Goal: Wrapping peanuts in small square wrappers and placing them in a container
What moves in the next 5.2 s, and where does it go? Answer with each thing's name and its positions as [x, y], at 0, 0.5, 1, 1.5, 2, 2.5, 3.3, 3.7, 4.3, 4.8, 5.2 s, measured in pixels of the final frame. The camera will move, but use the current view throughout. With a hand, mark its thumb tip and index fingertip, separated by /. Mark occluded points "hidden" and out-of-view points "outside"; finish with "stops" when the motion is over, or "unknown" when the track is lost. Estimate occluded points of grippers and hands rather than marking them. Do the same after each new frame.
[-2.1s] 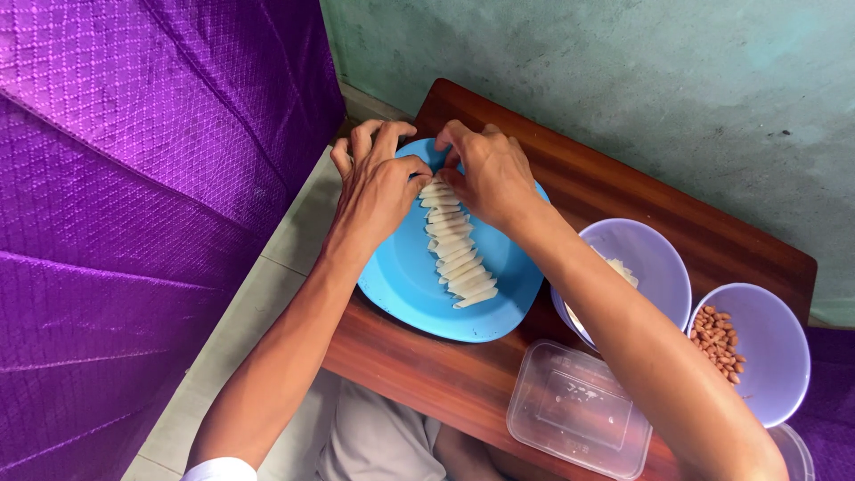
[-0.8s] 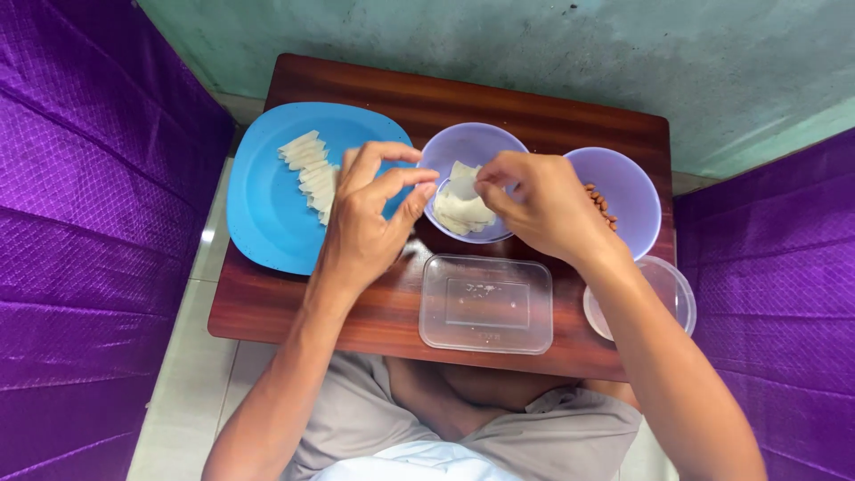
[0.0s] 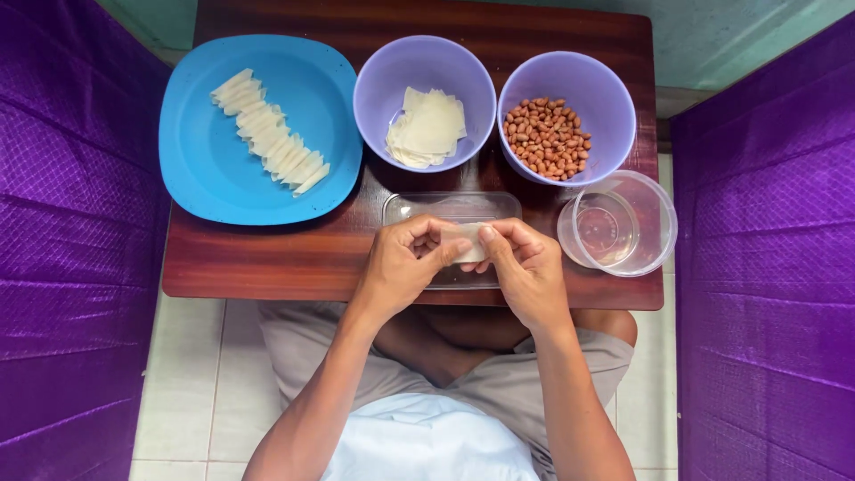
left hand: [469, 245]/[464, 234] [469, 241]/[470, 236] [466, 247]/[461, 243] [467, 246]/[462, 243] [457, 242]/[464, 240] [452, 250]/[457, 246] [449, 250]/[447, 250] [461, 256]/[455, 248] [463, 254]/[454, 249] [467, 256]/[459, 251] [461, 250]/[455, 242]
right hand: [484, 230]/[473, 233] [491, 233]/[478, 241] [480, 239]/[470, 240] [468, 248]/[466, 245] [480, 252]/[477, 252] [482, 250]/[478, 250] [477, 251]/[474, 253] [476, 251]/[473, 252] [474, 250]/[471, 252] [479, 253]/[478, 256] [480, 246]/[474, 246]

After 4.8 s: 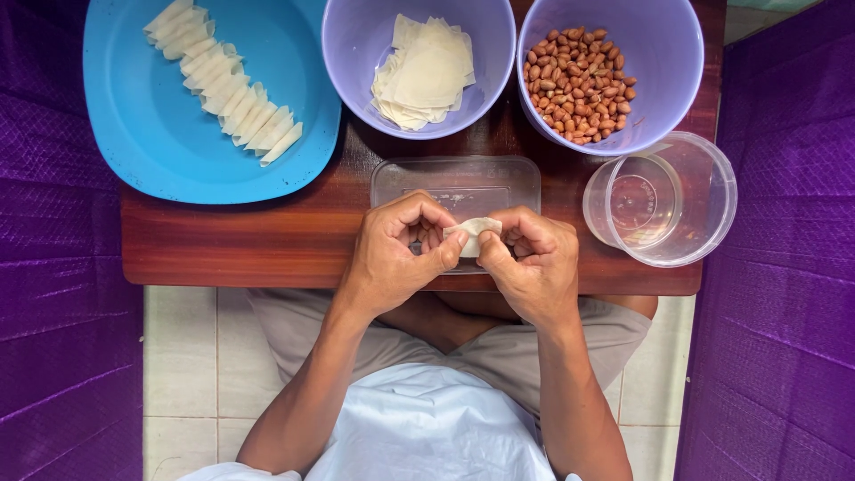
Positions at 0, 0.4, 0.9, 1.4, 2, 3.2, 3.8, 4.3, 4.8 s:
small square white wrapper: [473, 235] [464, 227] [457, 229] [457, 232] [456, 234] [448, 238] [445, 236] [444, 240] [458, 230]
left hand: [469, 240]/[459, 232] [462, 231]/[454, 220] [468, 233]/[460, 223] [467, 233]/[460, 228] [470, 241]/[465, 225] [471, 236]/[464, 236] [475, 233]/[467, 228] [475, 239]/[468, 239] [437, 223]/[457, 199]

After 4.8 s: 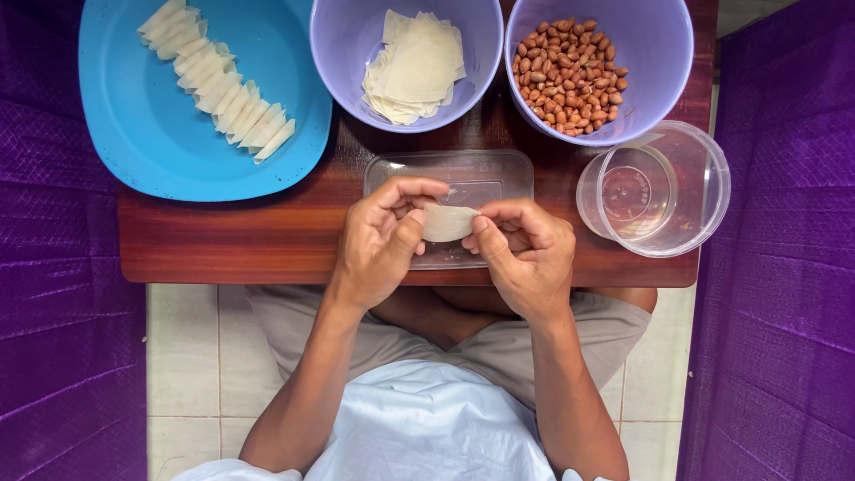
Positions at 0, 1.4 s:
left hand: [425, 214]/[446, 191] [448, 246]/[443, 185]

